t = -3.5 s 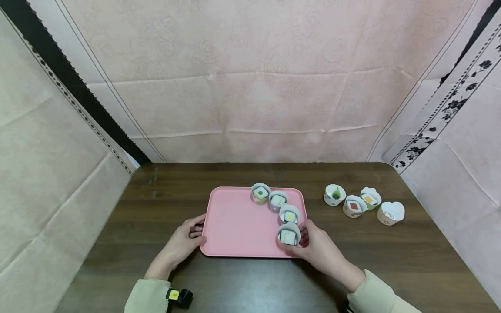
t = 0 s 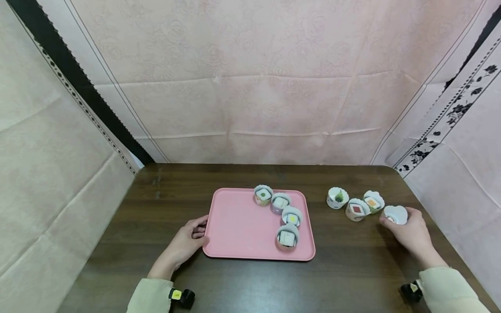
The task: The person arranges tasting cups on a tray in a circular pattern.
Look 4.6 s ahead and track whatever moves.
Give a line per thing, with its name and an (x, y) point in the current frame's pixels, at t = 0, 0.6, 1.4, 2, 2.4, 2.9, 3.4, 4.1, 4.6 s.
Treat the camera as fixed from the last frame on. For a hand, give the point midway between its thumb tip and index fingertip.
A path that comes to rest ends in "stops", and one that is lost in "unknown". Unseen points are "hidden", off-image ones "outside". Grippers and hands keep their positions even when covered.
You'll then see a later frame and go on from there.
white paper cup with small round piece: (395, 217) (393, 216) (384, 200) (308, 210) (270, 225) (263, 233) stops
right hand: (393, 213) (393, 216) (381, 200) (305, 210) (267, 224) (259, 235) (261, 237) (264, 229) (287, 220)

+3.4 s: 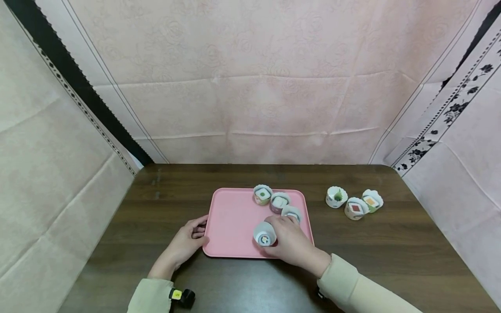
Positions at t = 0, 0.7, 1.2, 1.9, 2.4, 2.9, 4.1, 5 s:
right hand: (261, 236) (264, 229) (287, 220) (334, 208) (362, 206) (363, 207) (353, 205) (352, 209)

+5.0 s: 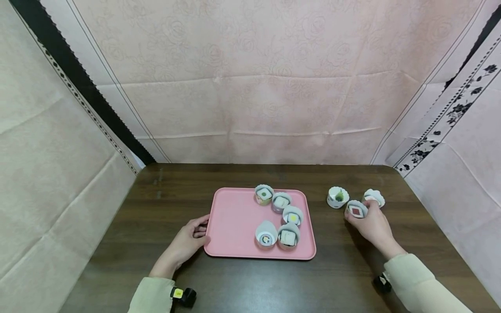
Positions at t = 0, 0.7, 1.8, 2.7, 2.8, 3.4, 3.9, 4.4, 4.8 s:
paper cup with red-centered square piece: (356, 210) (361, 210) (301, 209) (252, 219) (249, 220) (246, 227) (245, 230) stops
right hand: (354, 210) (359, 207) (297, 208) (248, 218) (246, 219) (243, 227) (242, 230) (241, 231) (243, 227)

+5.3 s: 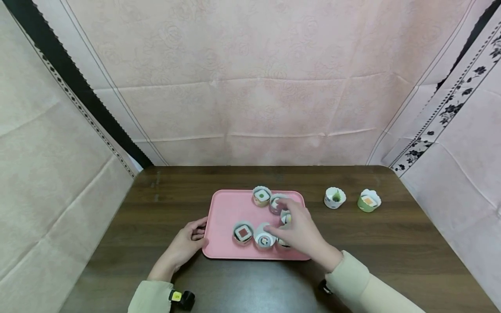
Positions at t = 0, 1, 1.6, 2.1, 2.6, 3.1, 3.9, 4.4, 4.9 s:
green paper cup with orange-centered square piece: (369, 201) (369, 201) (369, 201) (369, 200) (369, 199) (368, 200) (373, 194) (356, 188) (331, 188)
right hand: (268, 215) (346, 201) (370, 195) (371, 194) (370, 194) (367, 199) (372, 192) (353, 186) (327, 186)

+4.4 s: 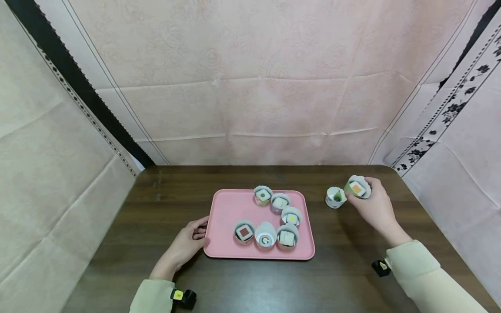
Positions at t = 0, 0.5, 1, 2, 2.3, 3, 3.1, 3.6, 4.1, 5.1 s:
green paper cup with orange-centered square piece: (358, 188) (333, 188) (301, 191) (254, 203) (248, 204) (242, 208) (241, 209) (240, 212) stops
right hand: (355, 185) (329, 186) (298, 191) (251, 201) (244, 202) (239, 205) (238, 205) (237, 211) (236, 209) (250, 200)

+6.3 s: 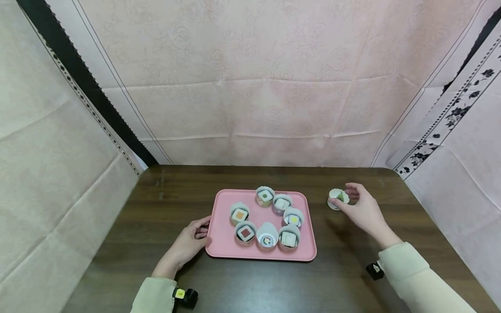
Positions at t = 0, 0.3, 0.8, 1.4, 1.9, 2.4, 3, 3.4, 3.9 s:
white paper cup with green garnish: (338, 199) (338, 199) (338, 198) (337, 198) (337, 198) (337, 197) (320, 188) (289, 188) (260, 194)
right hand: (337, 192) (340, 192) (336, 193) (335, 195) (335, 197) (335, 196) (316, 186) (285, 187) (256, 193)

